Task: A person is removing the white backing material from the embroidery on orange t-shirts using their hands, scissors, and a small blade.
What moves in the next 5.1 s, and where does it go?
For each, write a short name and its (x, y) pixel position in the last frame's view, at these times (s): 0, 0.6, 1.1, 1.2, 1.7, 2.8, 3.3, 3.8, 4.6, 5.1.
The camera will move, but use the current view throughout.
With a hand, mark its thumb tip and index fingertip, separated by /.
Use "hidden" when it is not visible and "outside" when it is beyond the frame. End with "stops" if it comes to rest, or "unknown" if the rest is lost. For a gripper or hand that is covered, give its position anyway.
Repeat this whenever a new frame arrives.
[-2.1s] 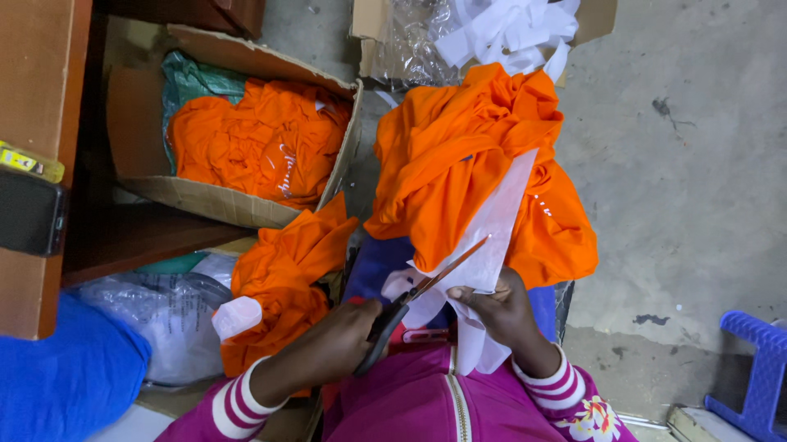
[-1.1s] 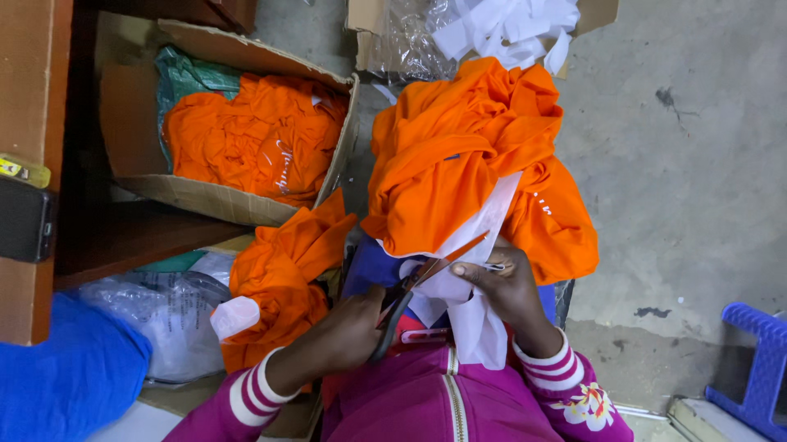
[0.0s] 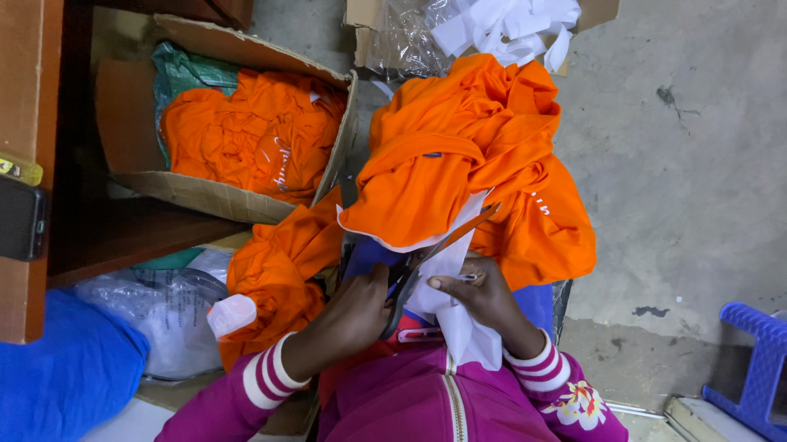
black-handled scissors: (416, 260) (419, 258) (422, 251) (421, 249) (421, 220) (204, 324) (396, 227) (416, 189) (422, 264) (433, 339)
orange embroidered t-shirt: (443, 153) (442, 152) (441, 149) (443, 150) (444, 145) (243, 277) (266, 288) stops
orange embroidered t-shirt: (551, 228) (551, 228) (551, 228) (551, 228) (551, 228) (551, 228) (551, 228) (551, 228) (478, 184) (477, 196)
white backing offcut: (455, 289) (455, 293) (441, 289) (443, 288) (449, 287) (475, 302) (519, 75) outside hidden hidden
left hand: (385, 311)/(385, 300) (389, 308)/(380, 294) (391, 302)/(386, 304) (386, 296)/(380, 296) (414, 264)/(394, 256) (209, 353)/(196, 342) (365, 291)/(370, 267) (374, 291)/(384, 259) (382, 280)/(388, 249) (385, 329)/(402, 304)
right hand: (432, 290)/(429, 291) (434, 258)/(452, 274) (414, 256)/(435, 270) (412, 251)/(438, 271) (444, 251)/(445, 256) (474, 262)/(471, 262) (563, 26)/(563, 23) outside (495, 244)/(490, 224) (543, 193)/(535, 177)

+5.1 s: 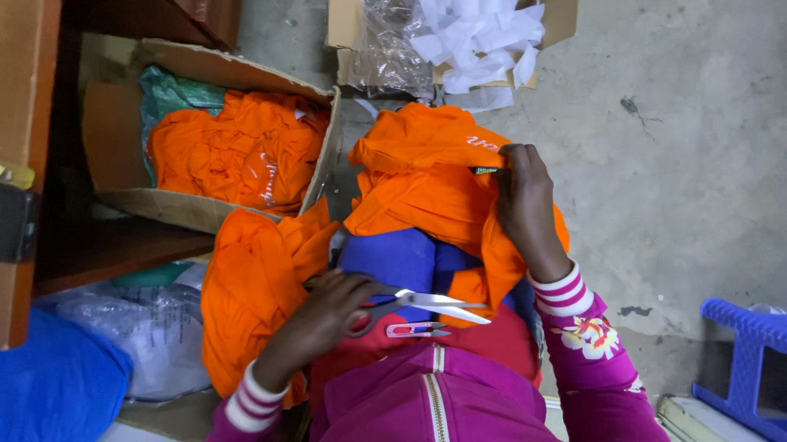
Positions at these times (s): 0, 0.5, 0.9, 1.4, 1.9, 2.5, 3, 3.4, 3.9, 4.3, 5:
black-handled scissors: (406, 298) (390, 256) (390, 256) (390, 256) (390, 256) (390, 256) (390, 256) (390, 256) (390, 256) (390, 256) hidden
orange embroidered t-shirt: (449, 184) (463, 191) (469, 202) (442, 199) (439, 202) (437, 197) (436, 196) (439, 202) stops
small pink thread snips: (416, 330) (430, 333) (359, 303) (406, 235) (430, 252) (429, 254) (428, 254) (432, 261) (413, 250) (458, 275) (437, 260)
left hand: (369, 320)/(384, 294) (421, 342)/(419, 340) (356, 320)/(369, 304) (410, 256)/(415, 232) (433, 268)/(435, 243) (432, 267)/(435, 253) (428, 268)/(431, 255) (430, 277)/(433, 261) (418, 269)/(414, 248) (460, 293)/(459, 273) (441, 273)/(439, 254)
right hand: (509, 179)/(500, 164) (433, 268)/(435, 261) (434, 303)/(431, 300) (465, 200)/(471, 196) (476, 268)/(466, 231) (469, 266)/(462, 241) (470, 269)/(462, 245) (477, 274)/(469, 243) (474, 280)/(468, 246) (475, 300)/(469, 284) (481, 271)/(471, 238)

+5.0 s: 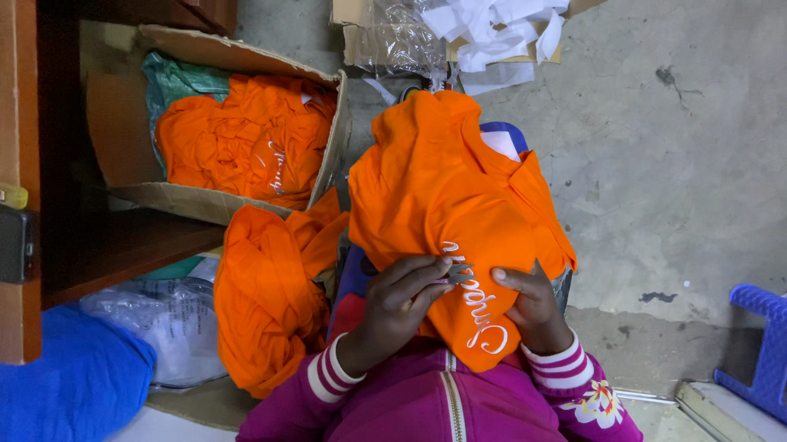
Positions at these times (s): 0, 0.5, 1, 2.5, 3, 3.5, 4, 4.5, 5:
small pink thread snips: (450, 275) (448, 274) (448, 275) (435, 277) (433, 276) (437, 276) (442, 276) (441, 274) (465, 338)
left hand: (454, 289)/(452, 269) (454, 286)/(455, 267) (451, 288)/(451, 266) (436, 297)/(445, 283) (437, 301)/(441, 284) (440, 294)/(444, 277) (445, 291)/(447, 280) (444, 285)/(446, 271) (477, 384)/(472, 350)
right hand: (498, 278)/(487, 243) (498, 281)/(488, 245) (496, 283)/(489, 246) (501, 276)/(482, 258) (506, 273)/(487, 257) (506, 273)/(487, 257) (504, 273)/(485, 260) (502, 269)/(482, 255) (480, 247)/(494, 266)

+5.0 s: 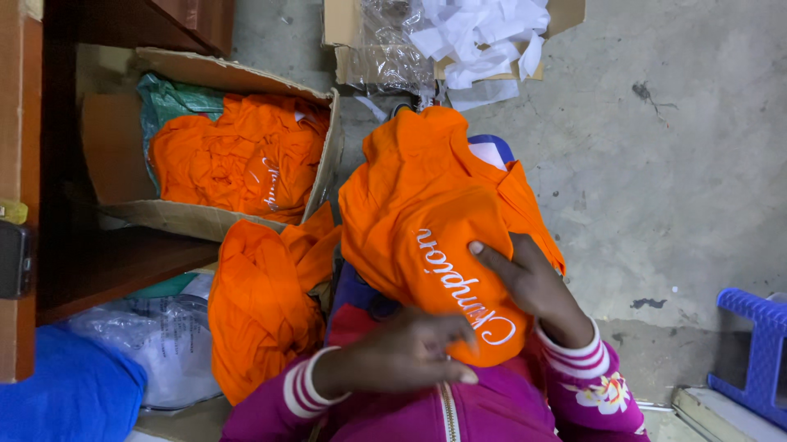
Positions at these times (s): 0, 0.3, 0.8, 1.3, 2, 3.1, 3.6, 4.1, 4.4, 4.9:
orange embroidered t-shirt: (443, 223) (453, 228) (450, 228) (454, 199) (459, 185) (458, 189) (440, 208) (450, 207) (444, 214) (432, 226)
white backing offcut: hidden hidden hidden hidden hidden hidden hidden (438, 333) (509, 218) (483, 205)
small pink thread snips: (461, 336) hidden hidden hidden (409, 346) stops
left hand: (474, 383)/(467, 350) (375, 246)/(378, 237) (354, 229)/(352, 197) (435, 352)/(449, 335) (443, 231)/(455, 219) (463, 276)/(475, 282) (419, 266)/(414, 275) (416, 217)/(416, 189) (416, 220)/(432, 209) (462, 287)/(445, 307)
right hand: (473, 251)/(486, 270) (481, 260)/(469, 249) (490, 253)/(474, 241) (497, 160)/(508, 154) (441, 244)/(464, 209) (504, 221)/(496, 233) (414, 303)/(426, 277) (465, 283)/(444, 282) (490, 216)/(435, 223) (568, 217)/(533, 178)

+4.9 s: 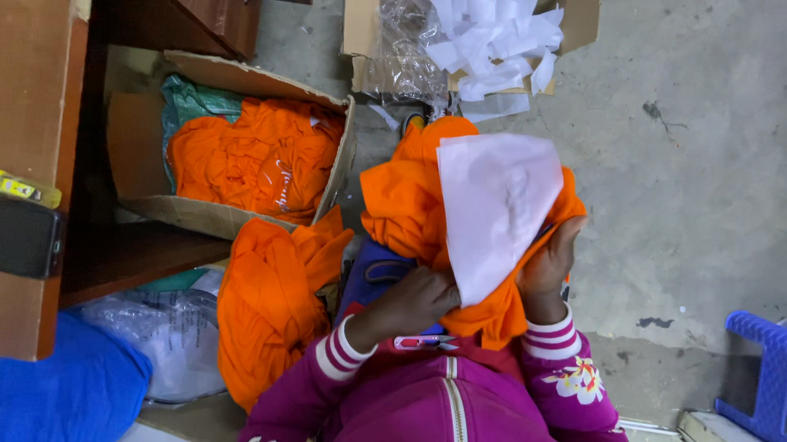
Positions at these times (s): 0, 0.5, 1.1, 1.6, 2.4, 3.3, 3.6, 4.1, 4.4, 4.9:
black-handled scissors: (387, 273) (387, 273) (387, 273) (387, 273) (432, 307) (296, 282) (397, 323) (404, 285) (403, 289) (392, 289)
orange embroidered t-shirt: (443, 227) (483, 232) (494, 224) (486, 223) (458, 229) (446, 229) (440, 236) (435, 240) (417, 234) (415, 222)
white backing offcut: (494, 209) (430, 219) (428, 184) (421, 202) (542, 194) (466, 160) (471, 162) (467, 171) (468, 177) (472, 186)
left hand: (471, 288)/(452, 307) (420, 216)/(412, 206) (462, 267)/(456, 250) (397, 241)/(399, 257) (405, 308)/(405, 279) (321, 321)/(329, 310) (394, 373)/(396, 359) (414, 331)/(402, 315) (416, 331)/(403, 316) (401, 335)/(392, 326)
right hand: (577, 223)/(544, 185) (484, 272)/(496, 231) (501, 238)/(498, 222) (467, 255)/(498, 232) (673, 270)/(655, 261) (449, 203)/(441, 219) (465, 193)/(454, 197) (462, 226)/(448, 221) (455, 242)/(442, 230) (428, 273)/(423, 257)

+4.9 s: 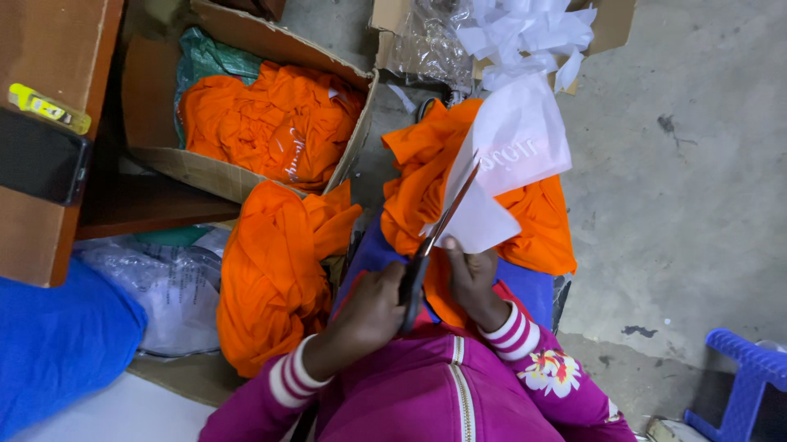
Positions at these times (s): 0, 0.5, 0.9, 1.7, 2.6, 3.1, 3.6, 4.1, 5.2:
black-handled scissors: (427, 248) (397, 268) (404, 270) (411, 251) (442, 251) (442, 253) (442, 243) (450, 229) (415, 85)
orange embroidered t-shirt: (443, 196) (448, 180) (446, 180) (448, 175) (458, 180) (459, 178) (461, 179) (458, 174) (479, 183)
white backing offcut: (504, 166) (494, 192) (501, 198) (499, 212) (529, 224) (529, 225) (506, 236) (505, 237) (490, 22)
left hand: (415, 305)/(406, 297) (364, 323)/(364, 309) (383, 326)/(374, 319) (400, 306)/(396, 293) (413, 306)/(420, 275) (410, 305)/(412, 286) (423, 299)/(419, 287) (423, 283)/(421, 263) (417, 159)/(406, 140)
right hand: (449, 247)/(446, 231) (444, 270)/(439, 274) (438, 279)/(438, 289) (436, 297)/(426, 288) (478, 266)/(472, 262) (475, 267)/(472, 266) (453, 268)/(451, 270) (455, 267)/(451, 249) (497, 30)/(512, 16)

